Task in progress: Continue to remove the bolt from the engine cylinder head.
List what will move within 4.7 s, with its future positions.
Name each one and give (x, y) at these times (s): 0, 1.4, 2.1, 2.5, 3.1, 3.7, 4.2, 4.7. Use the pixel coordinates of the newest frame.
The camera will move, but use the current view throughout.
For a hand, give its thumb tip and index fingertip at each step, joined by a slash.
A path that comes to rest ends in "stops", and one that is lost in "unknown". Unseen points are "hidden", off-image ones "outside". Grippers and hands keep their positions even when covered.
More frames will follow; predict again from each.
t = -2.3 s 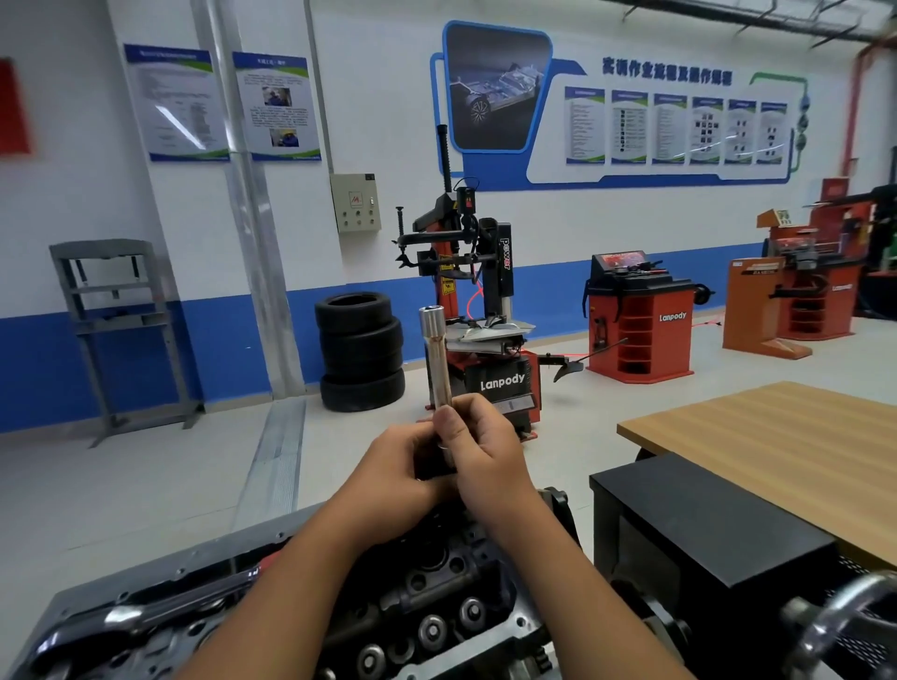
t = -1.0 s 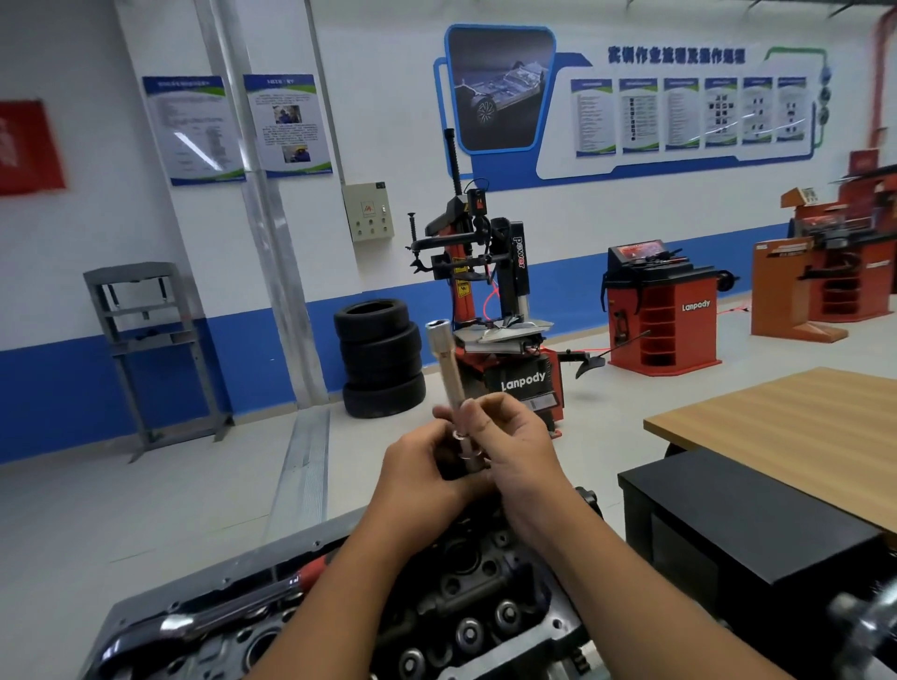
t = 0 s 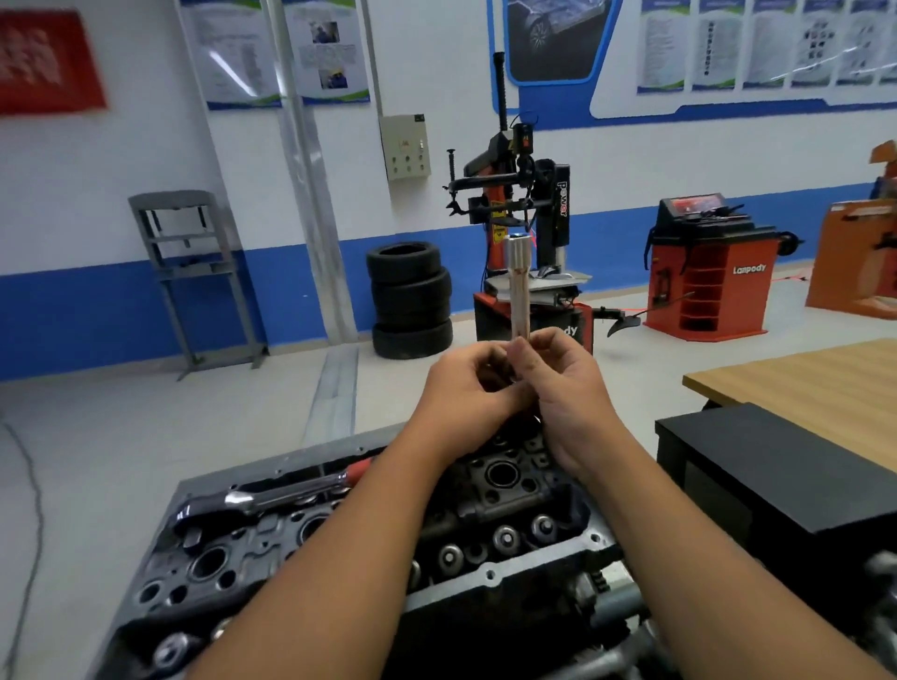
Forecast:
left hand: (533, 383)/(526, 368) (520, 374)/(536, 366) (531, 381)/(533, 366) (530, 388)/(530, 361) (532, 391)/(537, 372) (535, 407)/(536, 373) stops
right hand: (513, 341)/(511, 350) (530, 323)/(502, 344) (516, 328)/(507, 350) (505, 339)/(505, 347) (514, 331)/(506, 348) (508, 342)/(503, 346) (515, 330)/(497, 348) (506, 338)/(506, 345)

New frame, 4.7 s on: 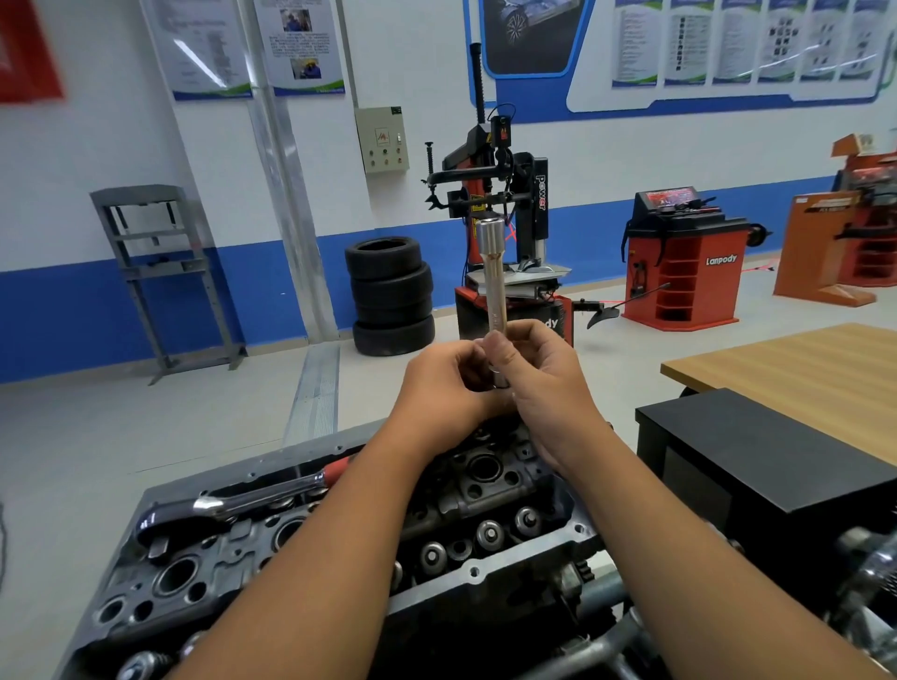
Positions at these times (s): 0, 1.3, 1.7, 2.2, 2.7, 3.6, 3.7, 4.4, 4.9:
right hand: (485, 329)/(486, 336) (477, 343)/(481, 337) (475, 349)/(487, 344) (489, 333)/(480, 343) (494, 318)/(484, 335) (482, 333)/(480, 344) (488, 332)/(478, 346) (491, 324)/(484, 341) (504, 320)/(482, 345)

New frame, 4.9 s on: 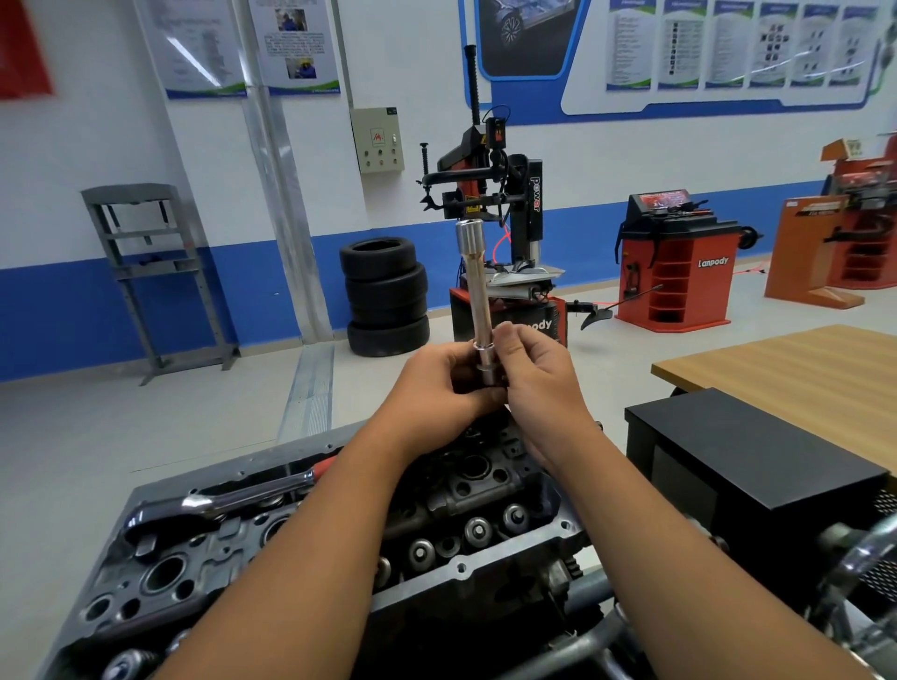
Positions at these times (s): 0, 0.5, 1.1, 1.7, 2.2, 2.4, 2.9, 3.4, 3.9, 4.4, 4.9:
right hand: (493, 319)/(471, 344) (476, 325)/(477, 332) (475, 338)/(465, 339) (468, 339)/(476, 343) (481, 330)/(471, 343) (481, 325)/(471, 336) (470, 339)/(474, 343) (489, 319)/(469, 337) (479, 324)/(478, 338) (472, 333)/(471, 346) (476, 337)/(470, 348)

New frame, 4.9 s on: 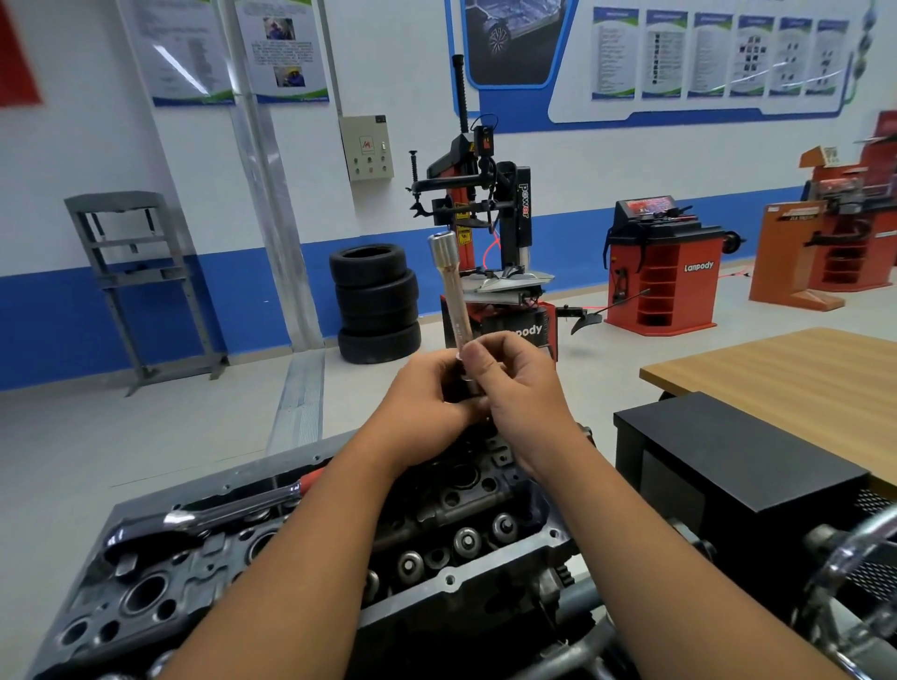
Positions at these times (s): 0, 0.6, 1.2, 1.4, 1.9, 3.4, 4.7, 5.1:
chrome socket extension bar with bit: (458, 317) (470, 315) (469, 314) (467, 314) (476, 315) (467, 307) (489, 318) (489, 315)
left hand: (486, 403)/(492, 373) (497, 405)/(490, 379) (490, 394)/(503, 373) (491, 403)/(493, 377) (495, 402)/(490, 368) (504, 403)/(482, 373) (488, 404)/(505, 386) (490, 409)/(491, 386)
right hand: (464, 345)/(458, 356) (470, 333)/(463, 348) (463, 346)/(458, 348) (463, 341)/(456, 347) (464, 337)/(460, 348) (462, 307)/(464, 318) (454, 255)/(466, 294) (460, 287)/(477, 308)

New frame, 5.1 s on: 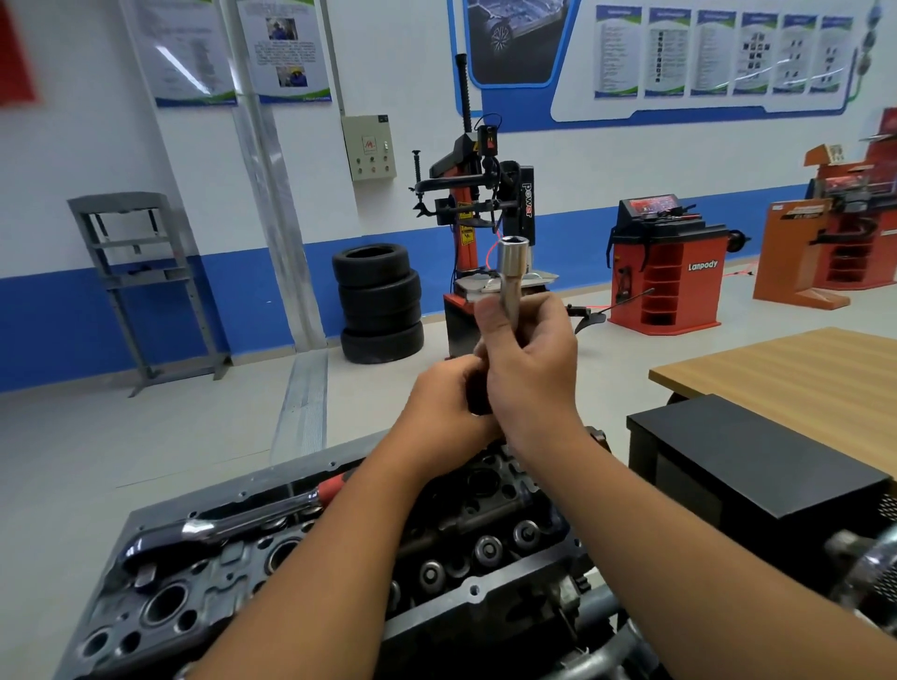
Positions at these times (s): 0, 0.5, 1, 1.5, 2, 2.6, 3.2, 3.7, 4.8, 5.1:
chrome socket extension bar with bit: (507, 320) (482, 324) (492, 319) (477, 322) (473, 322) (483, 319) (496, 313) (493, 314) (497, 315) (485, 315)
left hand: (507, 414)/(508, 391) (513, 416)/(513, 390) (508, 417)/(507, 389) (510, 420)/(504, 399) (505, 423)/(488, 417) (509, 424)/(498, 364) (501, 414)/(509, 344) stops
right hand: (480, 292)/(496, 313) (474, 280)/(453, 313) (491, 272)/(463, 304) (468, 276)/(466, 295) (470, 282)/(454, 321) (476, 291)/(475, 323) (498, 303)/(490, 328) (501, 311)/(484, 332) (497, 313)/(482, 333) (491, 316)/(485, 335)

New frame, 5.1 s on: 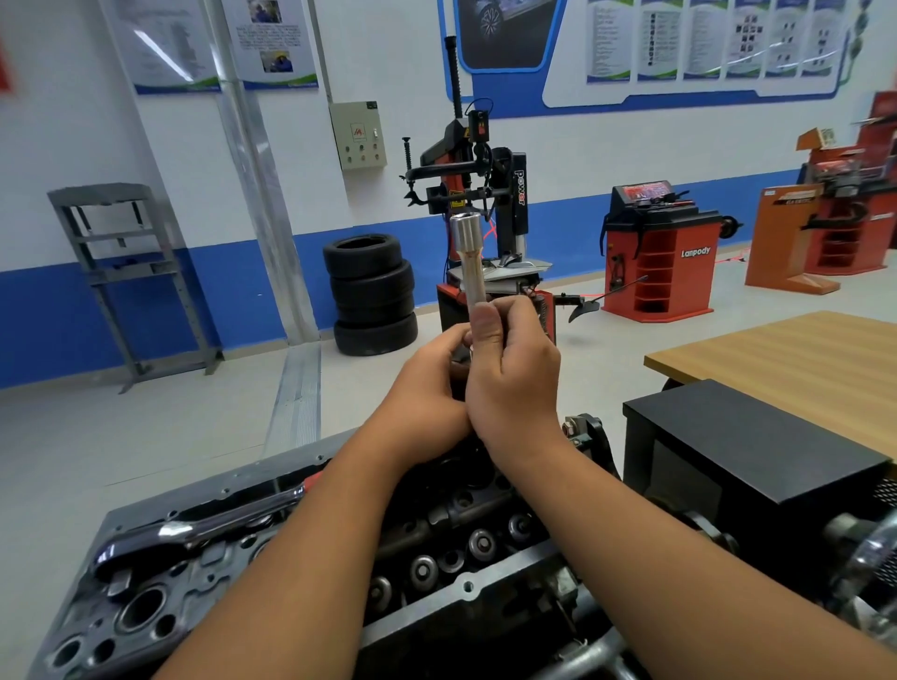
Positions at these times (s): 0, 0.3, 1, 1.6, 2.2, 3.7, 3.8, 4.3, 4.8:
chrome socket extension bar with bit: (476, 300) (470, 301) (479, 301) (478, 302) (462, 303) (479, 298) (471, 300) (485, 303) (559, 263)
left hand: (499, 397)/(505, 331) (492, 393)/(500, 336) (495, 381)/(500, 354) (494, 399)/(501, 346) (484, 394)/(493, 352) (486, 398)/(501, 376) (483, 396)/(490, 378) (416, 371)/(431, 351) (437, 396)/(473, 379)
right hand: (483, 300)/(477, 321) (469, 302)/(475, 321) (466, 299)/(477, 320) (496, 298)/(477, 325) (452, 310)/(473, 337) (485, 296)/(477, 321) (471, 302)/(474, 323) (504, 289)/(468, 333) (588, 200)/(532, 284)

